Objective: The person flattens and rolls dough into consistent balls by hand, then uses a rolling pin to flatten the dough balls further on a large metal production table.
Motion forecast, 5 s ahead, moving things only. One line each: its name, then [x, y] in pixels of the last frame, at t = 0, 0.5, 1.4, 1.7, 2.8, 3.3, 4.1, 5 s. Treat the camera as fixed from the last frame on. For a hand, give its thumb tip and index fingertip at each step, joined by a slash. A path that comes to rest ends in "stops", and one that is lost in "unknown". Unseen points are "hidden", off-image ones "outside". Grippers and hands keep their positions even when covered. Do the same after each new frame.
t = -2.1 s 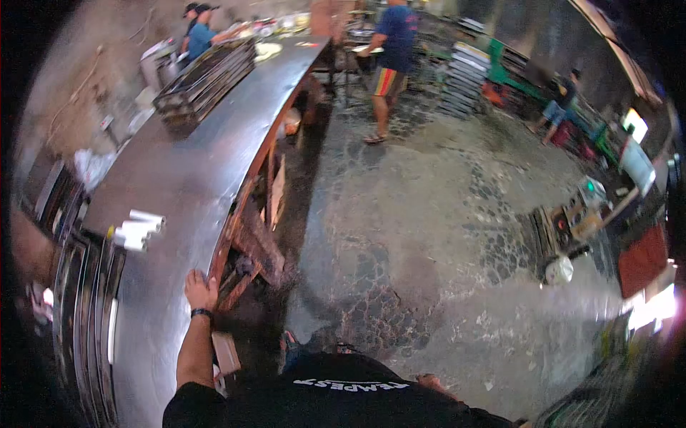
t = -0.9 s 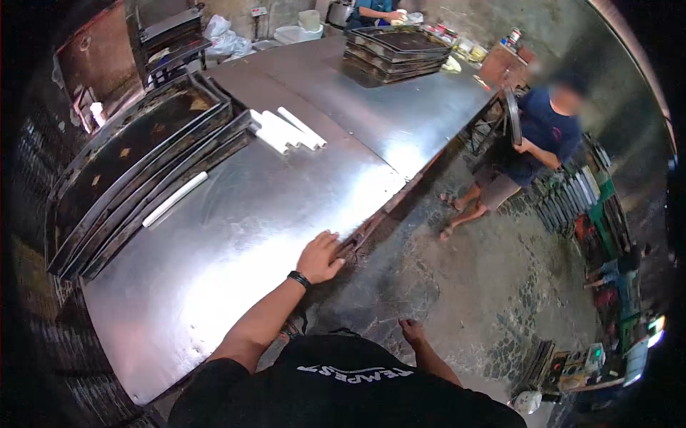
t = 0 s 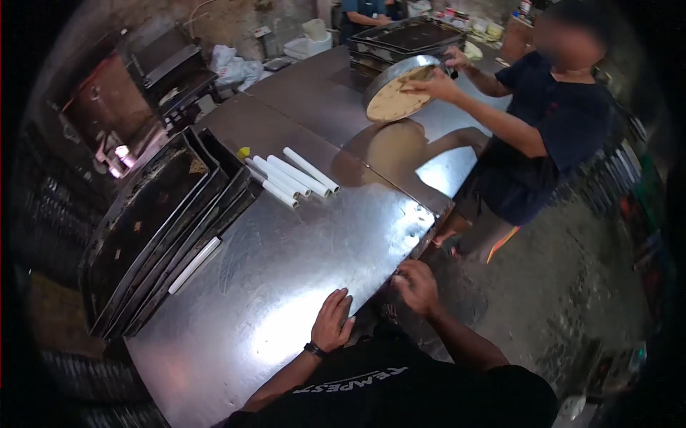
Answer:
pale dough ball: hidden hidden hidden hidden hidden hidden [222, 312] [150, 339]
pale dough ball: hidden hidden hidden hidden [355, 222] [351, 212] [270, 260] [174, 313]
left hand: [353, 318]/[349, 299] [347, 296]/[333, 280] [346, 292]/[332, 278] [346, 291]/[331, 277] [266, 284]/[268, 292] [275, 277]/[276, 279] [229, 318]/[220, 307] [221, 361]/[218, 358]
right hand: [398, 278]/[402, 268] [363, 261]/[357, 243] [360, 149]/[373, 149] [350, 139]/[368, 134] [346, 225]/[344, 217] [339, 216]/[341, 213] [255, 270]/[257, 252] [325, 147]/[339, 144]

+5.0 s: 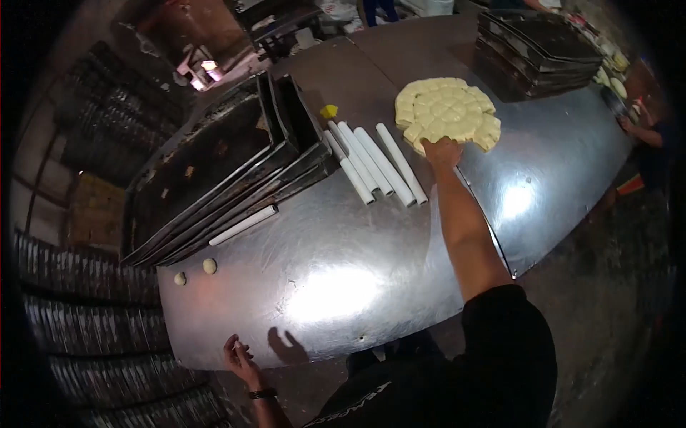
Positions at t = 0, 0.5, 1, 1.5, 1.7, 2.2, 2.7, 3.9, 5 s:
pale dough ball: hidden hidden [299, 301] [294, 300] [335, 312] [310, 325] [195, 271] stops
pale dough ball: hidden [419, 274] [423, 254] [411, 241] [406, 293] [410, 276] [238, 260] stops
pale dough ball: hidden hidden hidden hidden hidden hidden hidden [415, 299] [339, 311]
left hand: [236, 344]/[235, 338] [357, 311]/[369, 305] [313, 294]/[300, 290] [299, 289]/[297, 289] [341, 310]/[339, 304] [318, 329]/[312, 316] [202, 283]/[184, 276] [401, 278]/[410, 278] [348, 303]/[343, 304]
right hand: [427, 140]/[445, 141] [423, 288]/[413, 266] [403, 248]/[408, 237] [391, 246]/[394, 244] [385, 298]/[385, 295] [391, 289]/[396, 273] [268, 269]/[269, 251] [433, 278]/[421, 269] [420, 290]/[419, 283]

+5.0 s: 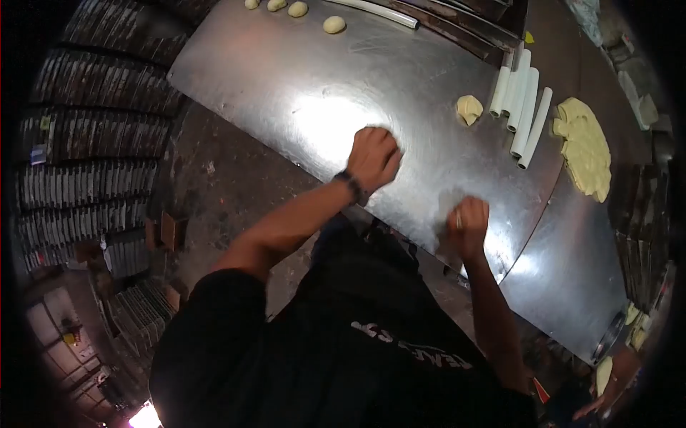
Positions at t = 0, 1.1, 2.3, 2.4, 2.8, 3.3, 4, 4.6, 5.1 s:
pale dough ball: [378, 150] [321, 118] [255, 24] [255, 24] [255, 24] [255, 24] [255, 24] [255, 24] hidden
pale dough ball: [459, 218] [467, 156] [320, 10] stops
pale dough ball: [468, 109] [468, 109] [479, 113] [479, 114] [348, 111] [402, 136] [341, 144] [272, 23] hidden
pale dough ball: hidden hidden hidden [594, 189] [564, 256] [467, 177] [478, 225] [367, 13] hidden
left hand: [400, 153]/[394, 149] [317, 114]/[322, 102] [477, 124]/[480, 101] [476, 121]/[477, 105] [348, 120]/[343, 105] [405, 143]/[401, 136] [361, 153]/[361, 148] [291, 40]/[301, 25] [217, 21]/[217, 16]
right hand: [450, 214]/[457, 210] [438, 133]/[462, 125] [590, 177]/[592, 193] [590, 171]/[594, 184] [561, 260]/[563, 264] [456, 171]/[467, 170] [473, 219]/[477, 218] [391, 39]/[418, 26] [352, 57]/[354, 51]

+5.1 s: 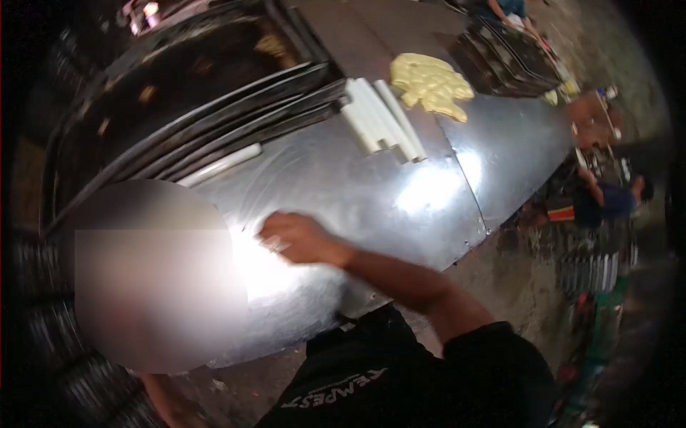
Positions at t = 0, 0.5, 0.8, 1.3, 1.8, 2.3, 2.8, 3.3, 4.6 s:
pale dough ball: hidden hidden hidden [413, 243] [299, 247] [303, 249] [319, 275] [81, 299] [115, 285]
pale dough ball: hidden hidden [436, 124] [431, 265] [405, 188] [405, 189] [409, 217] [116, 288] [146, 295]
left hand: [111, 298]/[103, 292] [274, 286]/[262, 277] [423, 183]/[412, 174] [424, 238]/[413, 233] [312, 228]/[285, 229] [304, 237]/[294, 235] [330, 269]/[314, 259] [82, 298]/[77, 298] [341, 300]/[335, 295]
right hand: [273, 246]/[267, 238] [445, 101]/[452, 105] [436, 107]/[436, 105] [432, 280]/[424, 252] [398, 199]/[405, 191] [397, 196]/[402, 191] [399, 220]/[402, 211] [136, 328]/[115, 307] [474, 116]/[462, 110]

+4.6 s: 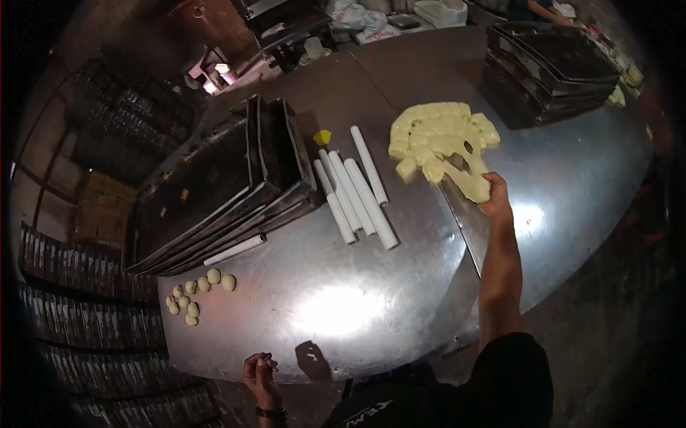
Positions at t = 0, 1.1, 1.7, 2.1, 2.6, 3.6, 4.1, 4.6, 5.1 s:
pale dough ball: hidden [273, 346] [292, 354] [300, 344] [147, 284] hidden hidden [173, 308] [173, 308]
pale dough ball: [475, 187] [363, 307] [381, 327] [366, 308] [176, 322] [181, 315] stops
pale dough ball: hidden hidden hidden hidden hidden [451, 140] [432, 254] [359, 326] [350, 317]
left hand: [259, 360]/[262, 356] [274, 336]/[272, 336] [292, 352]/[289, 351] [287, 357]/[284, 352] [150, 281]/[149, 278] [215, 371]/[218, 368] [258, 339]/[263, 325] [270, 370]/[275, 360] [283, 355]/[279, 353]
right hand: [486, 171]/[472, 166] [345, 322]/[352, 320] [363, 335]/[363, 333] [354, 314]/[360, 303] [173, 335]/[168, 323] [437, 126]/[454, 132] [448, 257]/[429, 231] [373, 319]/[349, 316] [333, 322]/[336, 316]

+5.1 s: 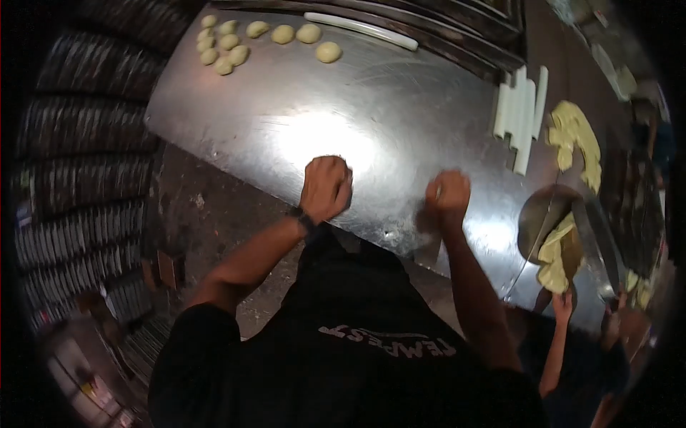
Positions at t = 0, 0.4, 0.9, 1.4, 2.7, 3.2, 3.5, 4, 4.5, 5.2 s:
pale dough ball: [328, 177] [332, 147] [320, 162] [169, 29] hidden hidden hidden hidden hidden [194, 43]
pale dough ball: [442, 193] [449, 174] [449, 177] [172, 76] [197, 73] stops
pale dough ball: hidden hidden hidden hidden [554, 235] [434, 219] [362, 149] [373, 141] [358, 164] [192, 67]
pale dough ball: hidden hidden hidden hidden [494, 336] [497, 300] [454, 181] [454, 180] [469, 194] [191, 77]
left hand: [349, 179]/[346, 173] [347, 139]/[339, 144] [325, 165]/[327, 152] [173, 21]/[169, 23] [552, 246]/[562, 231] [437, 228]/[442, 221] [380, 154]/[371, 151] [395, 138]/[384, 141] [371, 167]/[367, 153] [185, 81]/[182, 73]
right hand: [429, 185]/[439, 182] [439, 167]/[446, 168] [433, 171]/[449, 164] [146, 69]/[146, 44] [487, 335]/[492, 338] [485, 298]/[499, 296] [446, 170]/[456, 172] [445, 170]/[450, 173] [455, 191]/[471, 183] [218, 113]/[222, 94]

